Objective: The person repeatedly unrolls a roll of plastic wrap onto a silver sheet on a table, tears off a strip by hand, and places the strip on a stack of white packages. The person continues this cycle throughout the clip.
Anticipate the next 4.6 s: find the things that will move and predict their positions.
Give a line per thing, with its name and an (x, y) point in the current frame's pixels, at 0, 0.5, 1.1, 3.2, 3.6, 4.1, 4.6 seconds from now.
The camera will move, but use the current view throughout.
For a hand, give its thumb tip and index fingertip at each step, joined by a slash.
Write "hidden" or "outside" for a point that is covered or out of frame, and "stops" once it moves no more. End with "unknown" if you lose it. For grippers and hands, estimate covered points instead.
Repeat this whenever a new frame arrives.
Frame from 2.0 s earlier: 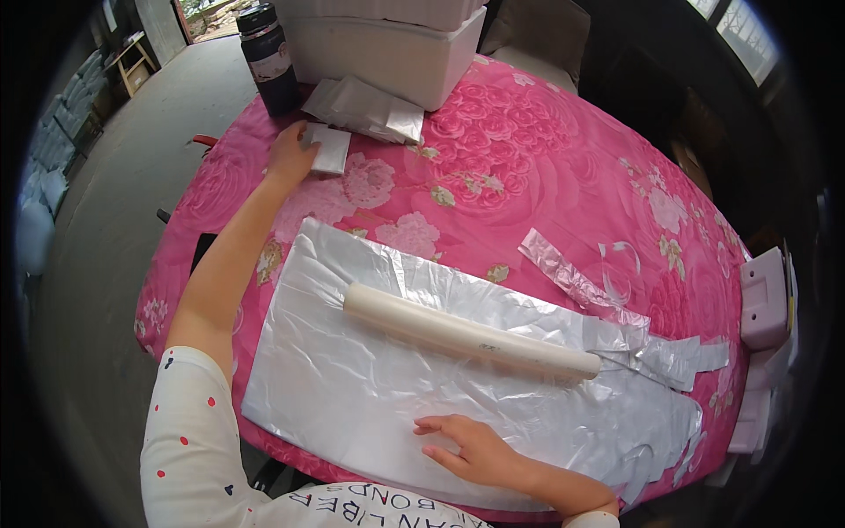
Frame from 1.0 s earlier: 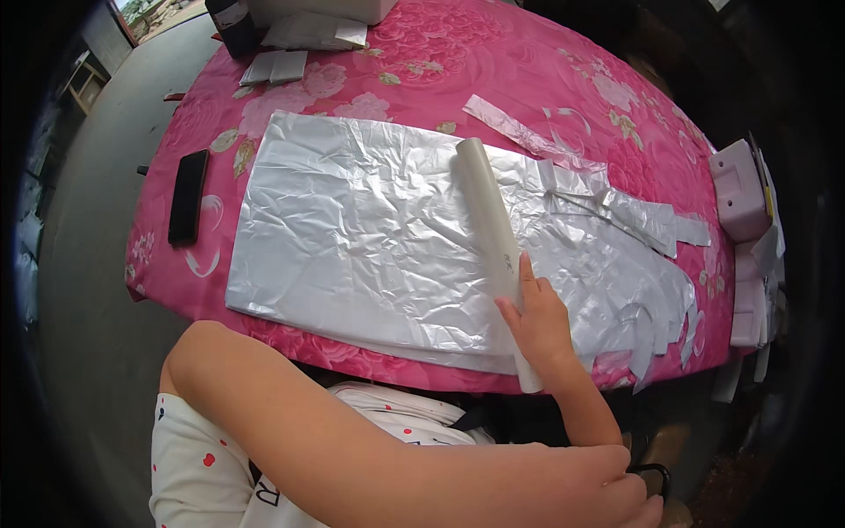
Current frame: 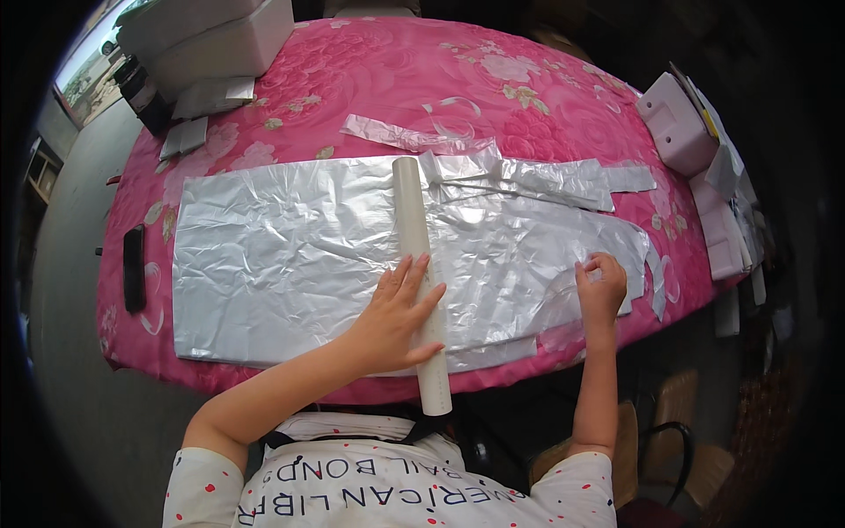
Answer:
white plastic pipe roller: (421, 281) (406, 289) stops
thin translucent plastic bag: (383, 257) (366, 289) (357, 276) (212, 299) stops
left hand: (438, 345)/(448, 290) (341, 322)/(346, 326) (307, 302)/(302, 310) unknown
right hand: (582, 267)/(590, 266) (379, 372)/(375, 341) (546, 247)/(547, 247) unknown

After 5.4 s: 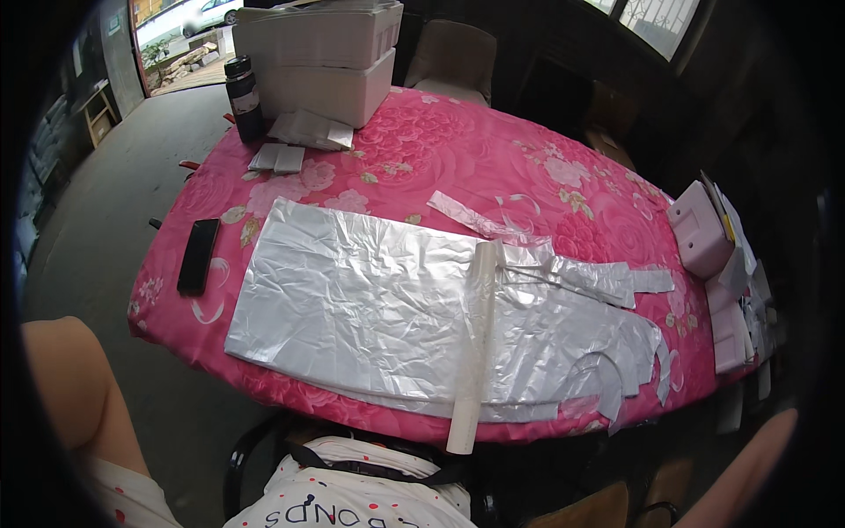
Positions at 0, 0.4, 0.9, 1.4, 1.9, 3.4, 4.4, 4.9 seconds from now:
thin translucent plastic bag: (380, 308) (380, 308) (380, 308) (380, 308) (387, 301) (395, 297) (393, 298) (382, 295)
left hand: (330, 303)/(364, 220) (325, 302)/(362, 221) (185, 318)/(284, 166) unknown
right hand: (758, 416)/(773, 372) (754, 415)/(769, 373) (784, 406)/(799, 364) (611, 414)/(620, 367) (446, 434)/(502, 388) (580, 250)/(577, 241) (512, 244)/(505, 239) (373, 275)/(379, 253)

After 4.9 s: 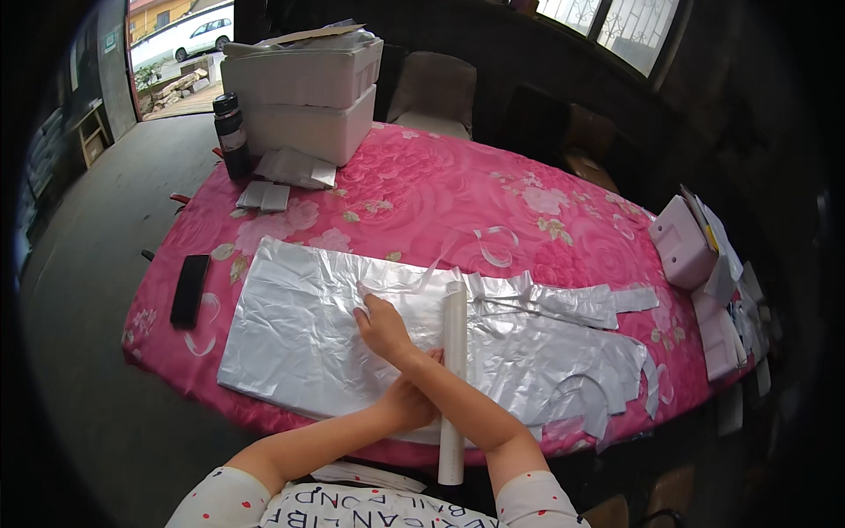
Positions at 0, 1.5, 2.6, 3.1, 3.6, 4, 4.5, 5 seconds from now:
white plastic pipe roller: (454, 376) (348, 360) (348, 359) (315, 355) (271, 349) (264, 339) (319, 334) (331, 343)
thin translucent plastic bag: (363, 330) (306, 331) (303, 322) (284, 321) (253, 317) (251, 307) (302, 308) (323, 312)
left hand: (443, 401)/(447, 364) (254, 382)/(245, 351) (270, 329)/(276, 319) (254, 386)/(250, 368) (229, 419)/(227, 402) (266, 437)/(253, 403) (314, 439)/(325, 424) (325, 438)/(334, 426)
right hand: (354, 310)/(360, 289) (333, 418)/(317, 382) (347, 410)/(334, 377) (282, 408)/(272, 372) (259, 367)/(244, 338) (242, 324)/(267, 293) (294, 333)/(296, 314) (302, 347)/(313, 333)

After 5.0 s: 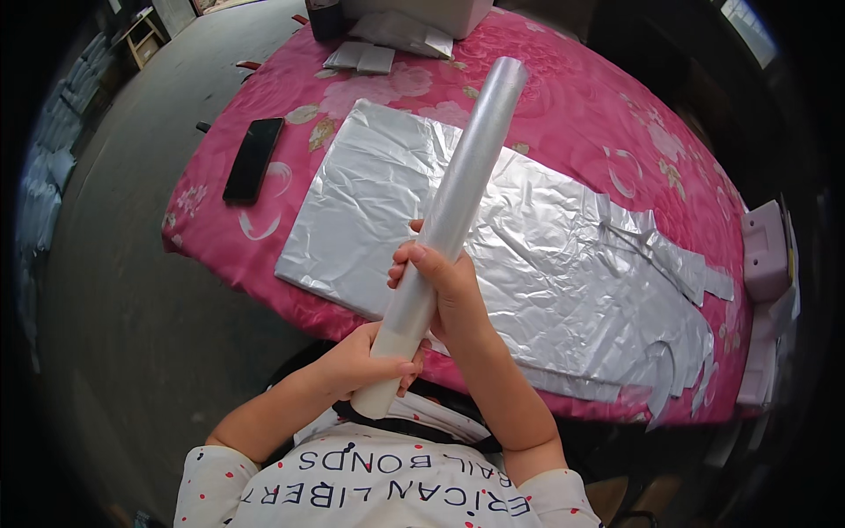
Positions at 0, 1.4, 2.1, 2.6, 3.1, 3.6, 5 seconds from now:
white plastic pipe roller: (440, 240) (403, 315) (444, 318) (467, 276) (511, 256) (484, 293) (511, 196)
thin translucent plastic bag: (456, 201) (438, 288) (493, 247) (492, 234) (485, 271) (482, 261) (489, 257)
left hand: (416, 369)/(422, 348) (371, 371)/(371, 369) (383, 336)/(396, 295) (440, 372)/(462, 311) (462, 391)/(477, 330) (444, 383)/(473, 334) (461, 284)/(471, 258)
right hand: (413, 245)/(419, 225) (495, 220)/(493, 227) (564, 188)/(561, 193) (538, 173)/(538, 173) (531, 284)/(534, 247) (515, 311)/(510, 277) (496, 291)/(491, 283)

